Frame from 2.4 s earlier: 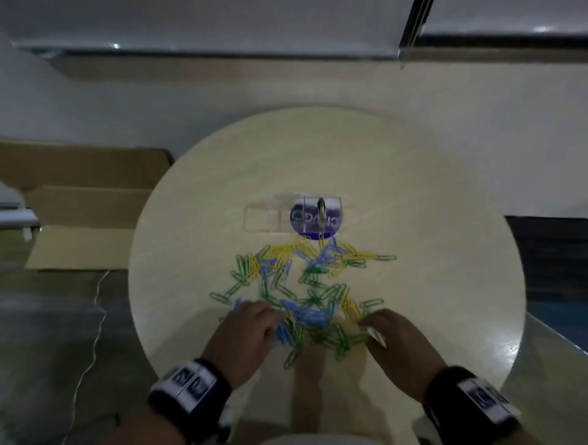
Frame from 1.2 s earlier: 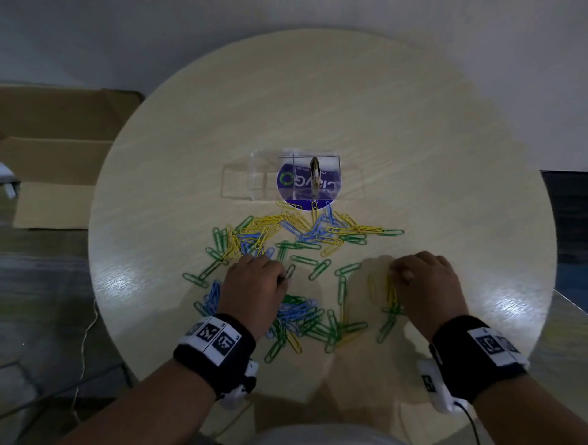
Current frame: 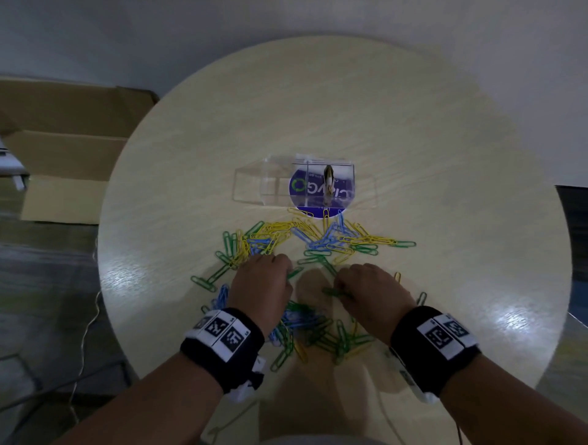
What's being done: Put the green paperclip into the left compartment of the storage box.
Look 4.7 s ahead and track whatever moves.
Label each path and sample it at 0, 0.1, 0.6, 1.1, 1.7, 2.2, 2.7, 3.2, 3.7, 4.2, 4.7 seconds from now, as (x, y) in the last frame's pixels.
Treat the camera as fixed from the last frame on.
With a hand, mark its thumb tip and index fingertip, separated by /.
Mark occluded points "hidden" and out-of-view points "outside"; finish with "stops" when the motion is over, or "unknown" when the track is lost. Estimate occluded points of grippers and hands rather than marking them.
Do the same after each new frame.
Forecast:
green paperclip: (294, 273) (290, 275) (273, 195) (280, 185) hidden hidden hidden hidden hidden hidden hidden
green paperclip: (331, 292) (338, 292) (323, 213) hidden hidden hidden hidden hidden hidden hidden hidden
green paperclip: (404, 244) (404, 244) (404, 244) (404, 244) (404, 244) (396, 255) (370, 250) (369, 271) (325, 285) (326, 246) hidden
green paperclip: hidden hidden hidden hidden (310, 278) (310, 278) (310, 278) (308, 276) (301, 267) (289, 241) hidden
left hand: (284, 286)/(287, 275) (282, 285)/(287, 275) (272, 202)/(270, 197) (269, 218)/(279, 209) (283, 289)/(299, 276) (288, 282)/(289, 277) (290, 283)/(290, 275) (304, 278)/(305, 277) (289, 277)/(296, 264) (288, 249)/(289, 245) (268, 185)/(268, 173)
right hand: (345, 300)/(341, 292) (348, 300)/(343, 288) (324, 224)/(327, 218) (341, 229)/(333, 221) (336, 299)/(336, 254) (405, 264)/(402, 258) (374, 261)/(369, 258) (378, 281)/(376, 273) (339, 286)/(330, 280) (340, 260)/(336, 254) (322, 189)/(320, 185)

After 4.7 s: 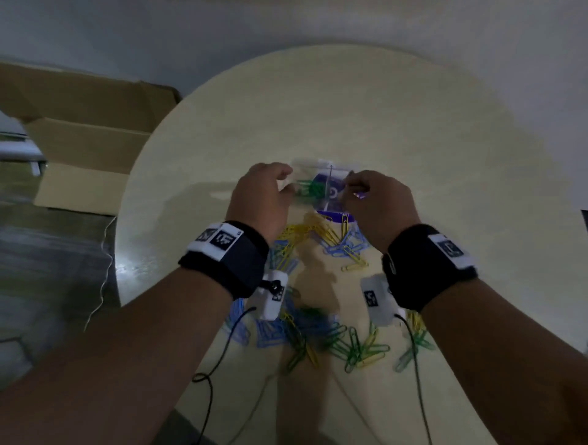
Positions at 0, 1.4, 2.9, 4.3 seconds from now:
left hand: (292, 185)/(292, 174) (288, 271)/(293, 268) (312, 286)/(309, 271) (289, 237)/(297, 235)
right hand: (346, 193)/(345, 189) (386, 279)/(374, 263) (376, 301)/(369, 304) (350, 256)/(344, 249)

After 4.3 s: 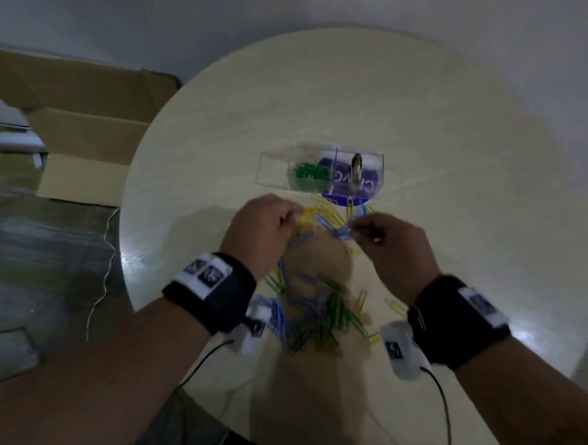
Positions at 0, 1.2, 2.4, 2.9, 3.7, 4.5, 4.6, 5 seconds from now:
green paperclip: hidden hidden (341, 289) (301, 149) hidden hidden hidden hidden
green paperclip: hidden (364, 302) (373, 298) (352, 169) hidden hidden hidden hidden
left hand: (295, 217)/(303, 215) (306, 281)/(333, 275) (333, 296)/(329, 289) (295, 158)/(298, 164) (283, 302)/(290, 276) (233, 235)/(236, 229) (232, 235)/(233, 232) (236, 234)/(237, 230)
right hand: (356, 235)/(350, 229) (384, 304)/(366, 294) (380, 309)/(373, 300) (358, 179)/(358, 173) (307, 295)/(308, 252) (298, 217)/(284, 210) (288, 215)/(272, 209) (302, 221)/(296, 203)

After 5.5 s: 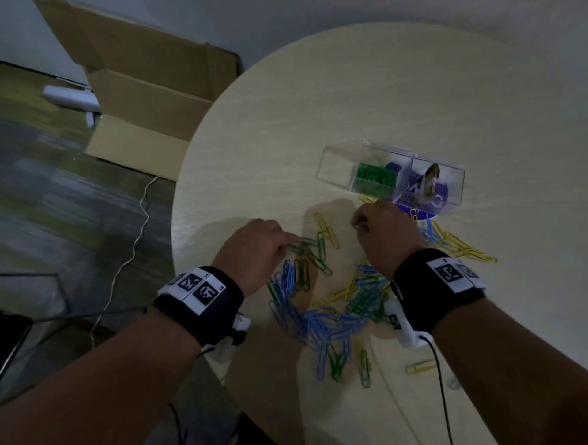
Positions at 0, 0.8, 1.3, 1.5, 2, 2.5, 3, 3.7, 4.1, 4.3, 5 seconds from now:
green paperclip: (295, 249) (291, 247) (266, 260) (264, 257) (296, 226) (304, 234) (374, 146) hidden hidden hidden hidden
green paperclip: hidden (323, 241) (324, 250) (324, 254) (323, 254) (332, 258) (405, 152) hidden hidden hidden hidden
left hand: (286, 249)/(298, 240) (281, 250)/(281, 246) (255, 259)/(267, 251) (250, 260)/(257, 254) (294, 230)/(296, 221) (280, 243)/(291, 237) (378, 152)/(369, 152) (346, 312)/(363, 298) (338, 293)/(349, 273) (347, 295)/(356, 268) (332, 279)/(332, 252)
right hand: (363, 225)/(352, 224) (317, 249)/(324, 234) (328, 248)/(322, 246) (325, 260)/(321, 252) (325, 269)/(324, 256) (338, 266)/(332, 253) (402, 163)/(405, 159) (391, 323)/(385, 292) (447, 289)/(442, 265) (430, 315)/(436, 275) (428, 287)/(415, 269)

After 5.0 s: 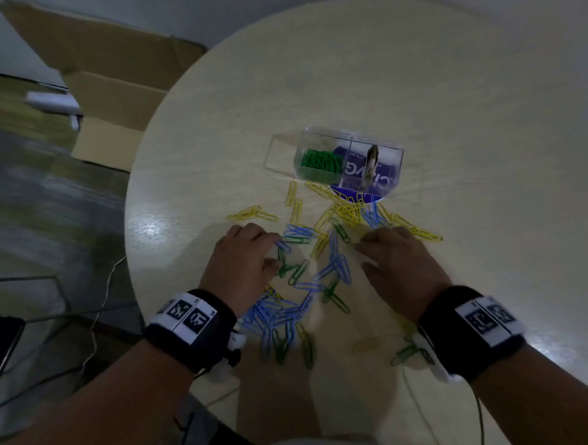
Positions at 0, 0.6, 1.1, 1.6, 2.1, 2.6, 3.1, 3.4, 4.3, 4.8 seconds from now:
green paperclip: (296, 239) (296, 239) (290, 244) (271, 248) (271, 266) (279, 257) (293, 233) hidden hidden hidden
green paperclip: hidden hidden hidden (331, 287) (332, 294) (331, 283) (341, 282) (341, 282) (339, 286) (324, 267)
green paperclip: (299, 273) (299, 273) (299, 273) (299, 273) (299, 273) (299, 273) (299, 273) (299, 273) (300, 267) (220, 276)
left hand: (276, 267)/(277, 241) (253, 244)/(261, 237) (280, 251)/(283, 248) (265, 255)/(267, 252) (264, 273)/(267, 265) (268, 263)/(267, 260) (282, 240)/(287, 230) (308, 145)/(303, 137) (295, 271)/(294, 269) (213, 274)/(220, 265)
right hand: (369, 270)/(359, 253) (339, 234)/(343, 237) (363, 246)/(345, 231) (377, 258)/(365, 227) (352, 294)/(349, 296) (365, 296)/(362, 293) (358, 215)/(361, 211) (339, 156)/(336, 145) (359, 291)/(356, 285) (325, 273)/(341, 269)

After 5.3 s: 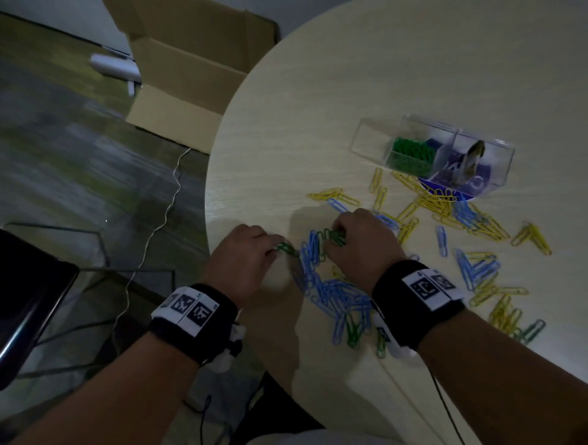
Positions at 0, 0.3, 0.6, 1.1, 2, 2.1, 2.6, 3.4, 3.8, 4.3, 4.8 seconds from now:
green paperclip: (336, 238) (335, 233) (344, 243) (452, 176) hidden hidden hidden hidden hidden hidden hidden
green paperclip: (286, 249) (286, 248) (298, 247) (369, 158) hidden hidden hidden hidden hidden hidden hidden
left hand: (274, 255)/(279, 241) (274, 255)/(274, 249) (288, 254)/(290, 249) (363, 172)/(361, 171) (339, 302)/(351, 267) (342, 292)/(349, 245) (332, 325)/(345, 292) (380, 312)/(361, 259) (351, 352)/(342, 345) (344, 329)/(348, 321) (365, 332)/(338, 319)
right hand: (328, 239)/(335, 231) (334, 239)/(340, 232) (354, 249)/(352, 239) (451, 190)/(452, 179) (378, 326)/(388, 274) (387, 300)/(395, 254) (413, 353)/(430, 298) (435, 334)/(444, 280) (486, 380)/(493, 364) (495, 375)/(493, 365) (457, 306)/(465, 302)

